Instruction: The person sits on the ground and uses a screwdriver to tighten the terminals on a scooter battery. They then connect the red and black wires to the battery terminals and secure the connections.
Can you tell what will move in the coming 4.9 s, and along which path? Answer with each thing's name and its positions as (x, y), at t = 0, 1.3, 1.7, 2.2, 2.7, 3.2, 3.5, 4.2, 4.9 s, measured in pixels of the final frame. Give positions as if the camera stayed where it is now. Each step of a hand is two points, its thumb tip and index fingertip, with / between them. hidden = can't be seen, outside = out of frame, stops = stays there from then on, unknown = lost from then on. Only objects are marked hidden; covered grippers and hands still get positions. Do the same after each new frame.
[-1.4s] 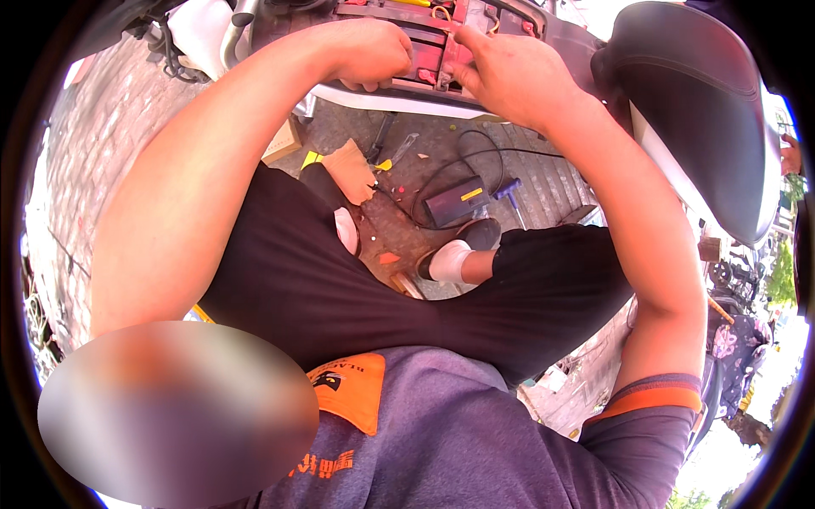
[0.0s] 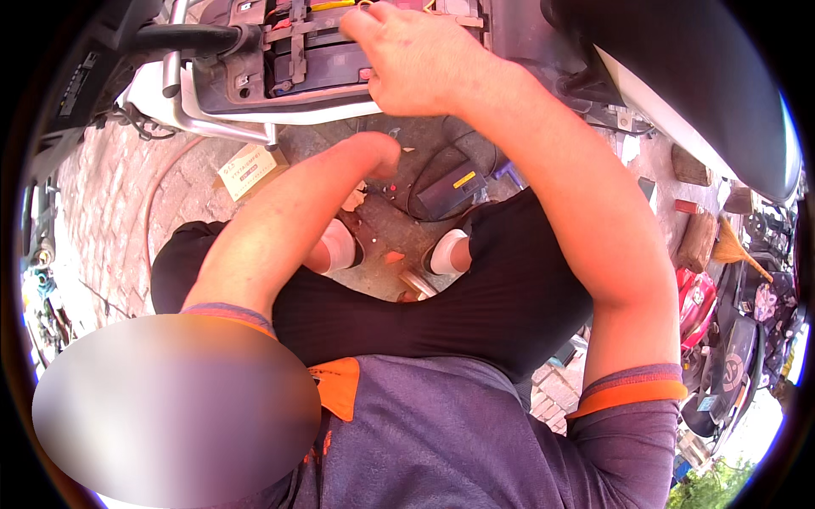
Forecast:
black and yellow screwdriver: hidden hidden hidden (445, 25) (454, 30) (454, 32) (464, 33) outside outside
left hand: (378, 170)/(376, 168) (403, 208)/(401, 203) (336, 18)/(333, 35) outside outside outside outside outside outside
right hand: (358, 64)/(363, 39) (365, 63)/(379, 43) (374, 22)/outside (391, 34)/(387, 4) (386, 19)/outside (389, 25)/outside (387, 37)/outside outside outside

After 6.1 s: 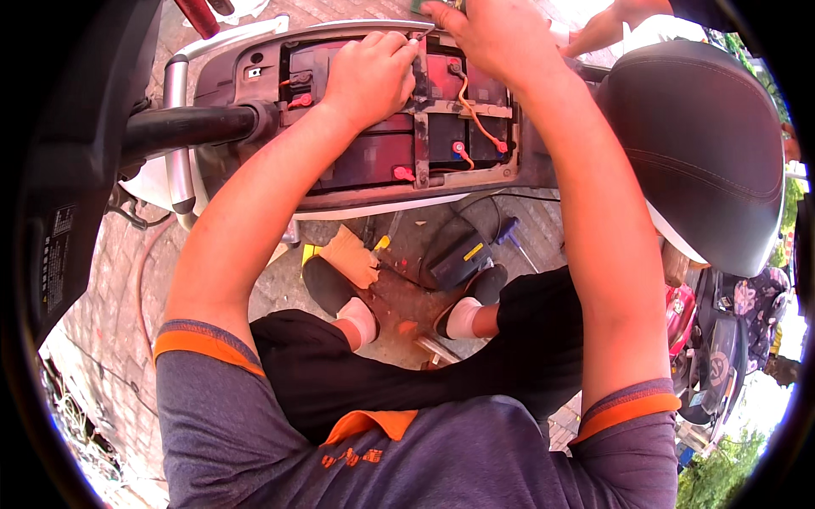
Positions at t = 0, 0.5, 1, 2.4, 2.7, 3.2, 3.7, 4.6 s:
black and yellow screwdriver: (437, 8) (428, 31) (439, 27) (421, 25) (427, 25) (441, 21) (428, 26) outside
small metal screw: (415, 42) (426, 43) (434, 39) (415, 39) (416, 40) (424, 37) (410, 40) hidden
left hand: (405, 70)/(413, 46) (408, 71)/(409, 52) (410, 71)/(410, 55) (407, 66)/(402, 56) (406, 65)/(402, 58) (412, 60)/(406, 56) (405, 63)/(403, 59) (386, 6)/(394, 11)
right hand: (434, 18)/(461, 3) outside outside outside (434, 5)/(458, 3) (441, 8)/(460, 7) (446, 16)/outside (446, 16)/(448, 8)

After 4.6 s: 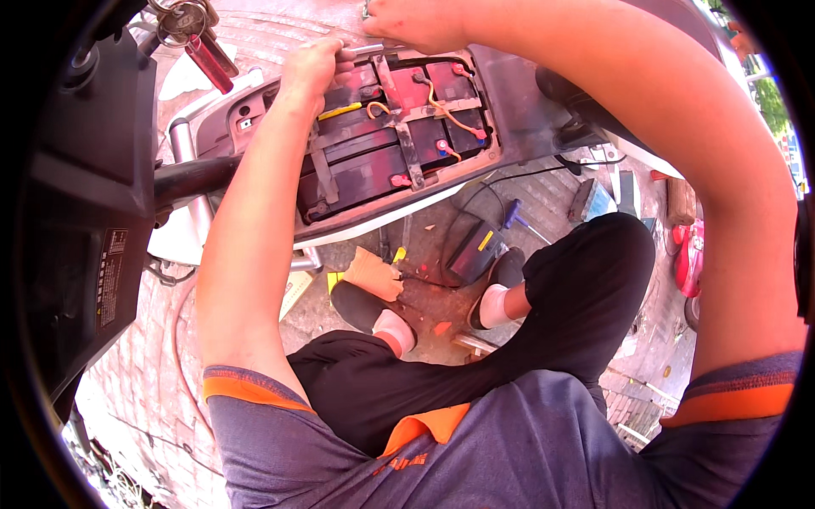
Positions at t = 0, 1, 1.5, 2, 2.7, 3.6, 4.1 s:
black and yellow screwdriver: (367, 15) (384, 24) (382, 26) (379, 27) hidden (372, 27) (384, 28)
left hand: (341, 41)/(349, 43) (387, 1)/(392, 1) outside/(396, 9) outside/(371, 8) outside/(393, 5) outside/(377, 9) outside/(389, 6)
right hand: (393, 36)/(393, 28) (479, 303)/(471, 274) stops

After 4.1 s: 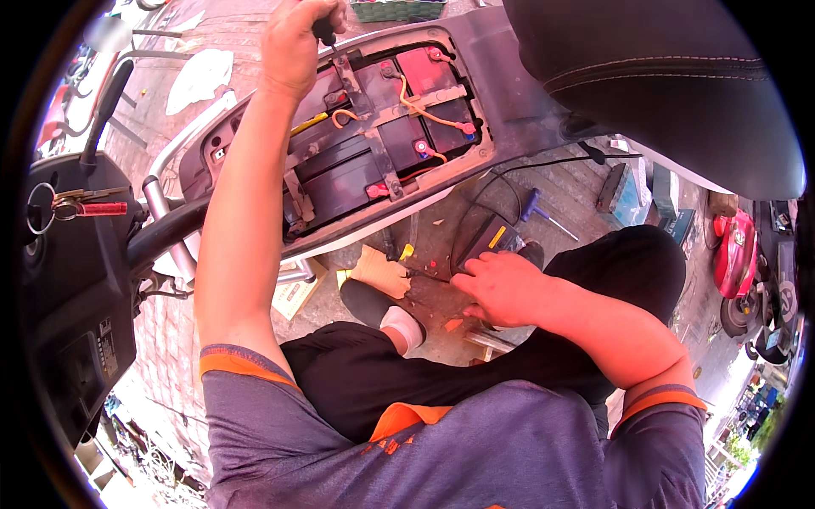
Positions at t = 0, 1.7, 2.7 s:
black and yellow screwdriver: (325, 32) (442, 250) (716, 301)
left hand: outside/(325, 6) (525, 311)/(525, 278) outside
right hand: (472, 314)/(469, 284) (451, 299)/(445, 240) (697, 302)/(721, 280)

